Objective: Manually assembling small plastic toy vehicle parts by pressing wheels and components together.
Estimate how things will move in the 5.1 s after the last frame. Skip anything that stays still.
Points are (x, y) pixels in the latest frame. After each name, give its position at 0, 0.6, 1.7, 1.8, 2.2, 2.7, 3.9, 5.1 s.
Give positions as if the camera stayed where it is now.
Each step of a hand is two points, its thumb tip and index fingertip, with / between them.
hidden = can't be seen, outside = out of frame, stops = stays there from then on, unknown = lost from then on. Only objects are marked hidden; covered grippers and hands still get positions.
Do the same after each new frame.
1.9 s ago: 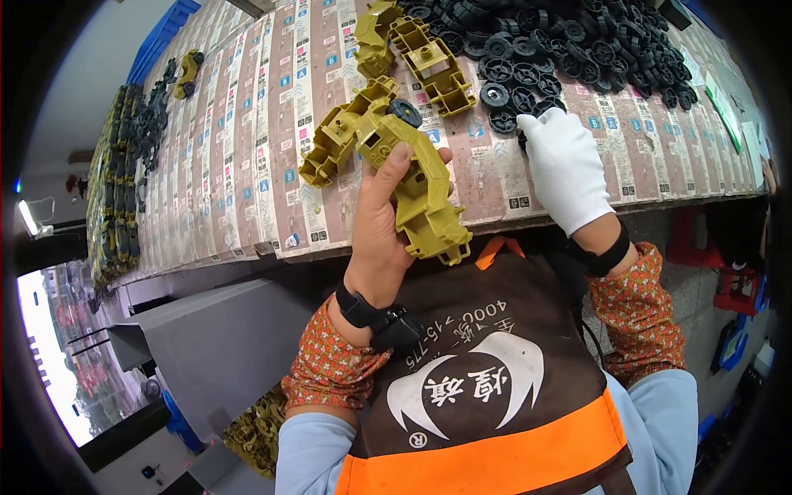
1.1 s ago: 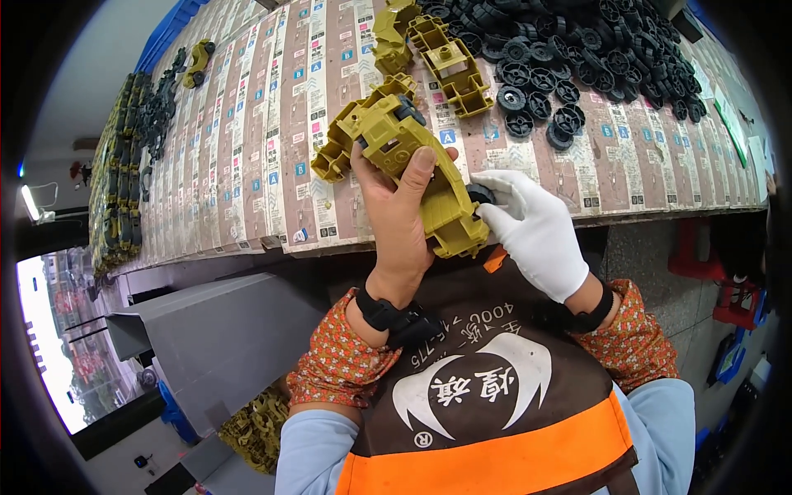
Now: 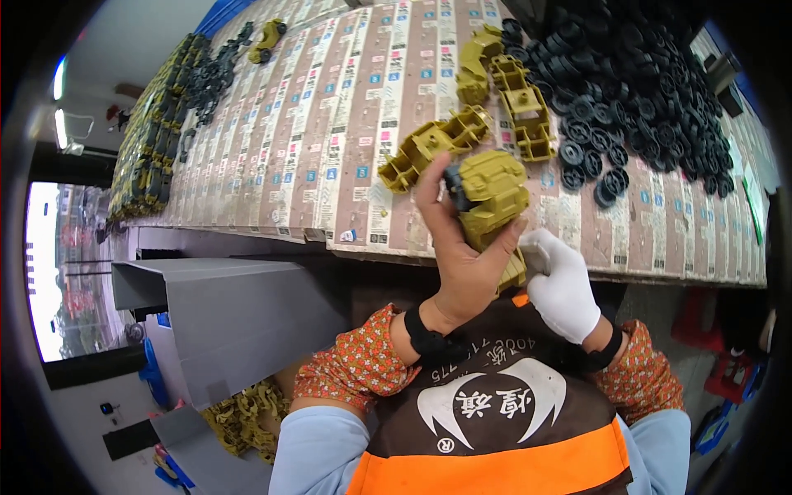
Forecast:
olive toy car body: (490, 213) (314, 61) (301, 44) stops
olive toy car body: (431, 144) (431, 144) (444, 178) (476, 203) (501, 238) (520, 254) (534, 264) (509, 281)
black toy wheel: (614, 182) (614, 182) (616, 187) (617, 186) (638, 214) (565, 215) (578, 247) (545, 239)
left hand: (519, 218)/(438, 151) (303, 73)/(288, 69) (419, 147)/(465, 129) (462, 168)/(489, 152) (503, 197)/(518, 196) (536, 240)/(523, 207) (546, 262)/(536, 215) (528, 264)/(532, 253)
right hand: (536, 278)/(513, 244) (597, 254)/(583, 228) (613, 193)/(621, 169) (611, 189)/(620, 169) (636, 216)/(641, 205) (559, 221)/(557, 205) (567, 256)/(560, 224) (537, 252)/(541, 227)

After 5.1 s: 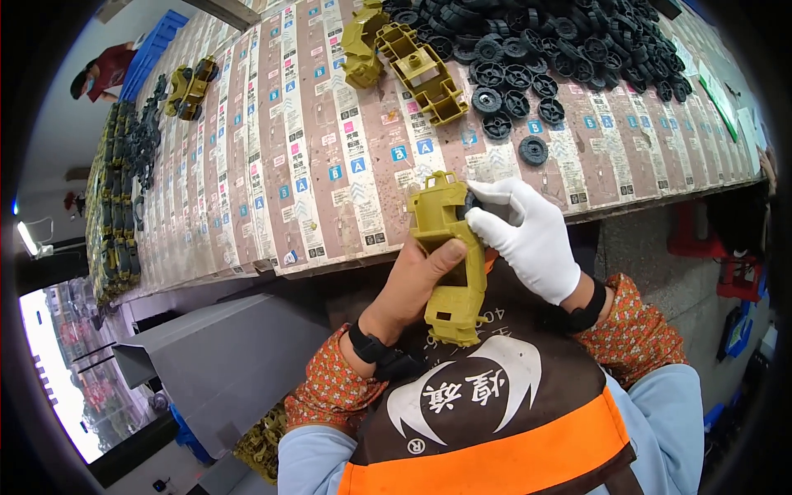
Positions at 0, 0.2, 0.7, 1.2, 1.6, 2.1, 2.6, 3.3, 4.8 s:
olive toy car body: (450, 257) (460, 257) (383, 205) (374, 202) (376, 205) (425, 201) (435, 191) (401, 201) (445, 230)
black toy wheel: (470, 203) (490, 201) (374, 140) (367, 135) hidden hidden hidden hidden (417, 195)
black toy wheel: (533, 151) (533, 151) (487, 174) (446, 219) hidden hidden hidden hidden hidden
black toy wheel: (516, 105) (516, 105) (516, 105) (516, 105) hidden hidden hidden (514, 103) (466, 187)
left hand: (460, 237)/(469, 219) (467, 230)/(461, 195) (374, 168)/(377, 154) (389, 164)/(358, 146) (364, 181)/(322, 157) (422, 197)/(413, 150) (336, 209)/(359, 139) (383, 171)/(402, 158) (467, 222)/(410, 156)
right hand: (470, 218)/(470, 189) (504, 179)/(502, 150) (493, 189)/(481, 153) (460, 227)/(446, 193) (451, 255)/(420, 206) (480, 178)/(469, 112) (478, 182)/(467, 149) (529, 103)/(544, 101) (489, 210)/(461, 162)

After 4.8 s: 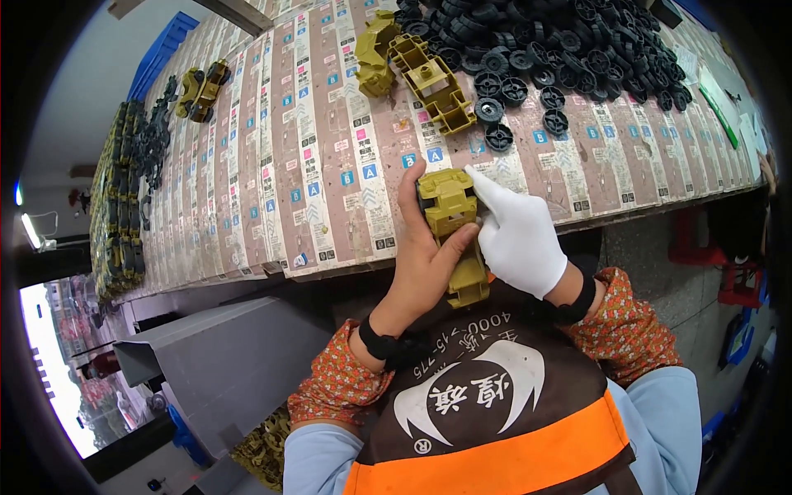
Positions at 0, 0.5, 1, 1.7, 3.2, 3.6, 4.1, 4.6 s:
olive toy car body: (455, 233) (448, 235) (384, 196) (392, 200) (216, 71) (130, 405) hidden hidden
black toy wheel: (427, 202) (422, 190) (387, 181) (337, 170) hidden hidden hidden hidden
black toy wheel: (473, 194) (469, 185) (367, 130) (379, 133) hidden hidden hidden hidden
black toy wheel: (499, 137) (496, 138) (463, 189) (453, 209) hidden hidden hidden hidden
left hand: (473, 228)/(420, 164) (466, 223)/(413, 157) (379, 166)/(381, 154) (400, 178)/(375, 160) (207, 118)/(208, 110) (230, 478)/(233, 460) (297, 428)/(292, 431) (314, 368)/(290, 374)
right hand: (495, 217)/(468, 171) (514, 146)/(504, 138) (466, 196)/(463, 172) (459, 221)/(452, 197) (541, 180)/(528, 169) (539, 142)/(526, 133) (568, 150)/(551, 144) (604, 99)/(596, 86)

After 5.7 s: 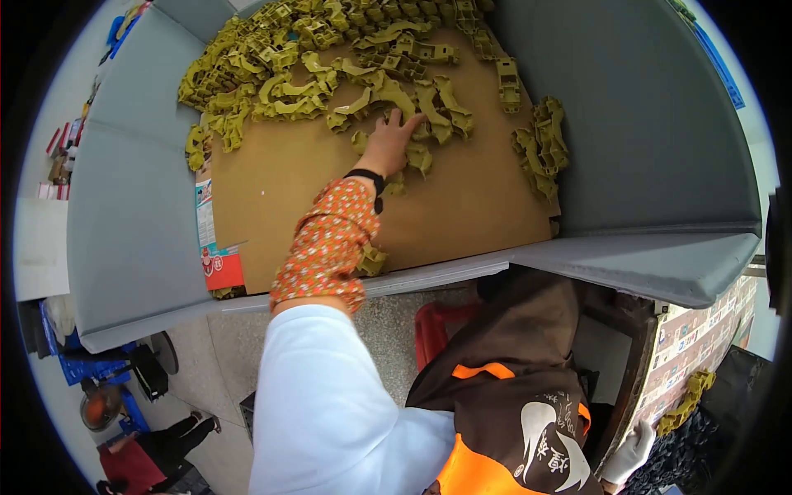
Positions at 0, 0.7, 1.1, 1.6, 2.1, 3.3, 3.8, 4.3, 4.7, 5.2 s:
bunch of olive toy car bodies: (427, 124) (438, 174) (457, 156) (431, 185) (430, 194) (318, 140) (270, 13) outside (700, 301) (674, 304)
left hand: (399, 152)/(427, 118) (572, 168)/(562, 156) (489, 196)/(495, 191) (321, 199)/(296, 200) (391, 166)/(379, 154) (269, 102)/(285, 61) unknown
right hand: (637, 437)/(644, 422) (556, 380)/(551, 363) (495, 340)/(482, 328) (487, 143)/(534, 160) (446, 159)/(489, 144) (373, 107)/(386, 94) (435, 4)/(458, 3) (624, 3)/(629, 8) (707, 322)/(708, 319) (686, 358)/(700, 356)

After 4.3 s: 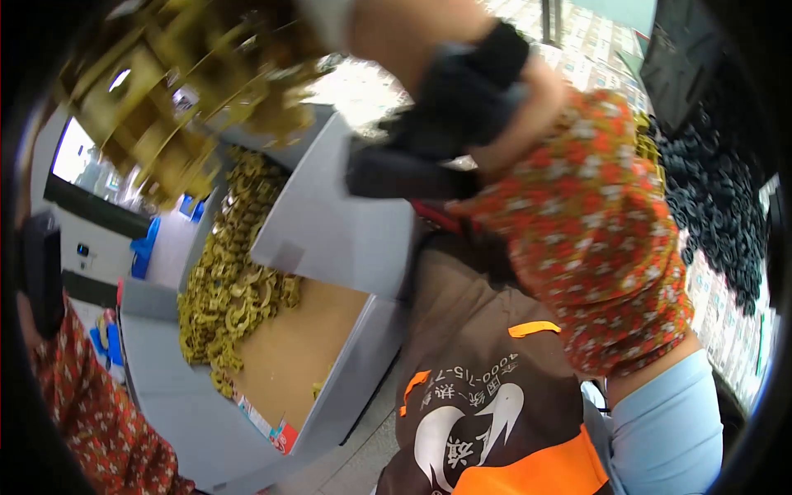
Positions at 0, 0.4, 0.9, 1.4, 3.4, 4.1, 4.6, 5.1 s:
olive toy car body: hidden (679, 194) (679, 194) (679, 194) (711, 291) (625, 259) (623, 267) (624, 276)
bunch of olive toy car bodies: (192, 80) (587, 106) (593, 141) (586, 136) stops
black toy wheel: hidden (692, 285) (692, 285) (692, 285) hidden (653, 242) (638, 250) (641, 252)
right hand: (262, 59)/(272, 51) (631, 104)/(630, 100) (665, 158)/(677, 134) (712, 300)/(712, 295) (695, 256)/(686, 247) (665, 246)/(659, 223) (651, 251)/(640, 236) (643, 268)/(645, 242)

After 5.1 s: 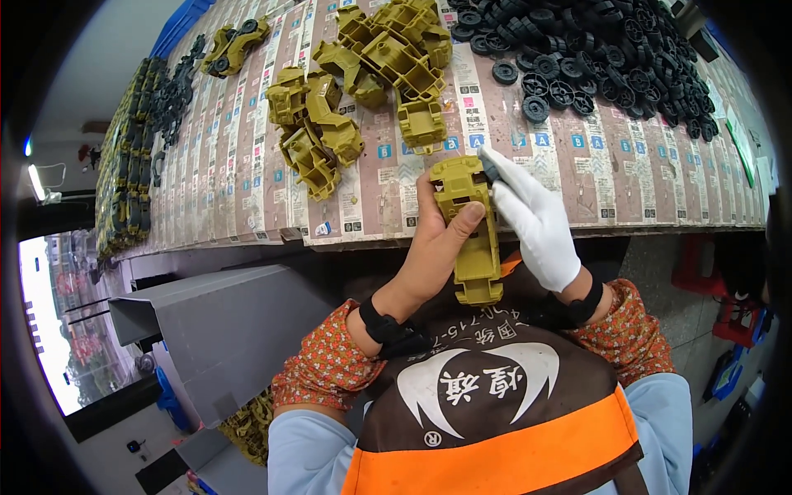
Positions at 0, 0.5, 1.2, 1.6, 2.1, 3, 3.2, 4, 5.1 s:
olive toy car body: (470, 229) (475, 230) (430, 202) (408, 190) (396, 180) (426, 176) (463, 195) (445, 190) (460, 209)
black toy wheel: (489, 167) (491, 184) (441, 132) (404, 114) (381, 108) hidden hidden hidden (432, 167)
black toy wheel: (536, 109) (536, 109) (532, 107) (541, 155) (501, 178) hidden hidden (438, 262) hidden
black toy wheel: (535, 85) (535, 85) (535, 85) (535, 85) (535, 85) (535, 85) (535, 85) (535, 85) (500, 155)
left hand: (476, 201)/(456, 168) (490, 215)/(461, 170) (426, 167)/(426, 137) (385, 149)/(398, 127) (373, 148)/(380, 128) (455, 170)/(375, 124) (487, 190)/(438, 119) (399, 141)/(433, 121) (472, 185)/(443, 140)
right hand: (499, 190)/(487, 153) (507, 242)/(494, 156) (537, 114)/(531, 92) (548, 152)/(538, 124) (509, 197)/(490, 162) (496, 262)/(461, 188) (516, 205)/(503, 158) (544, 109)/(548, 111) (490, 172)/(482, 136)

